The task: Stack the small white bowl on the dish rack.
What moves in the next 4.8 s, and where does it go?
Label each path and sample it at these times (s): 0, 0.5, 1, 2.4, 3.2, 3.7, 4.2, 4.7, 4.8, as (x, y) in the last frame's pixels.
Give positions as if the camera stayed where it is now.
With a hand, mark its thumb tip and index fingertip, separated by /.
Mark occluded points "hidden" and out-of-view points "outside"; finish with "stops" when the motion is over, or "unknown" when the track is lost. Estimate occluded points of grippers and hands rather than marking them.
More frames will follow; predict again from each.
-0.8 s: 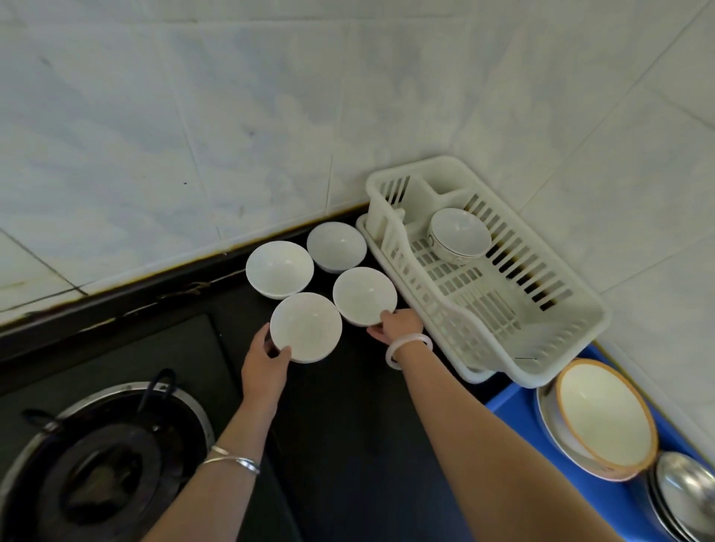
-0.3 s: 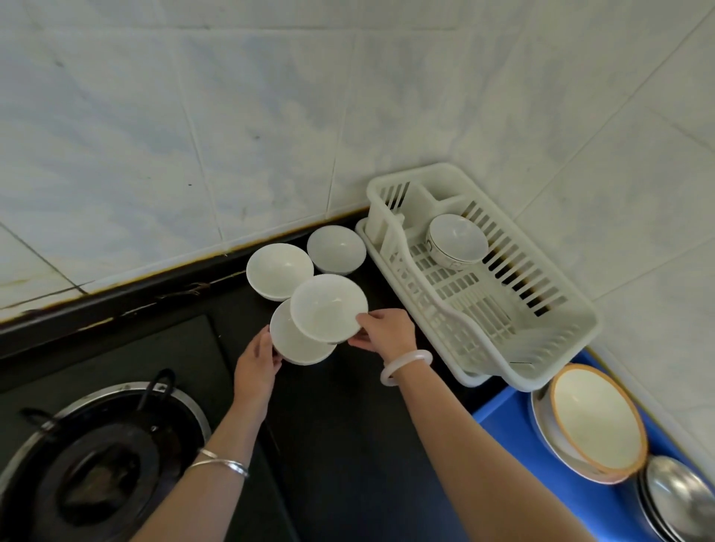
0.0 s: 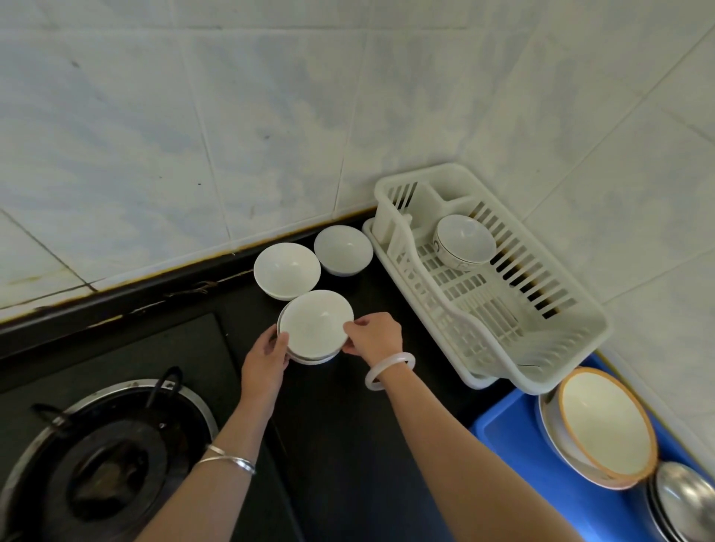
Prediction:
small white bowl: (316, 322) (314, 326) (343, 314) (522, 302) stops
small white bowl: (311, 338) (312, 338) (341, 327) (516, 314) stops
small white bowl: (343, 250) (343, 250) (343, 250) (343, 250) (343, 250) (343, 249) (345, 240) (288, 263) (288, 265)
left hand: (284, 331)/(275, 322) (285, 339)/(276, 322) (316, 319)/(307, 295) (498, 301)/(497, 289) (398, 258)/(394, 250) (277, 290)/(250, 264) (273, 292)/(256, 275) (252, 275)/(257, 274) (255, 276)/(257, 274)
right hand: (347, 327)/(344, 332) (341, 337)/(347, 317) (369, 299)/(364, 302) (549, 288)/(543, 296) (454, 268)/(440, 274) (358, 261)/(358, 277) (363, 263)/(359, 260) (320, 266)/(319, 272) (319, 267)/(319, 272)

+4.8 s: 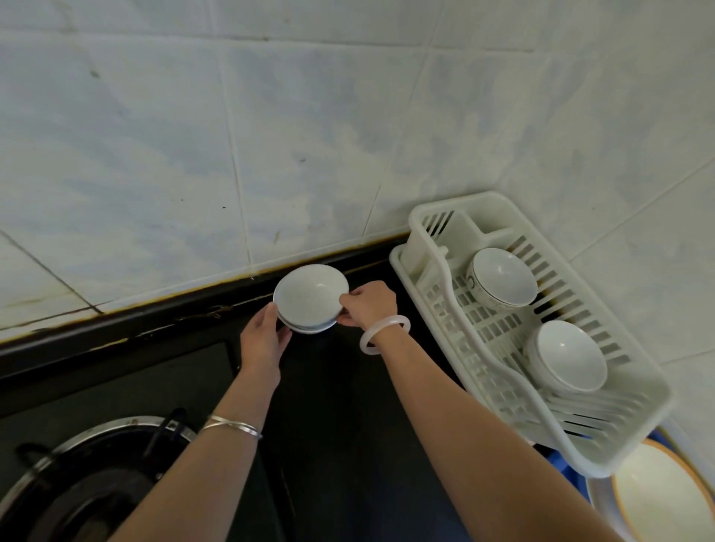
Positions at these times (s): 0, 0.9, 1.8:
small white bowl: (311, 295) (369, 279) (516, 324)
small white bowl: (307, 312) (366, 295) (500, 335)
left hand: (274, 306)/(276, 302) (332, 279)/(334, 259) (481, 304)/(491, 300)
right hand: (344, 300)/(344, 304) (388, 307)/(391, 280) (518, 354)/(515, 350)

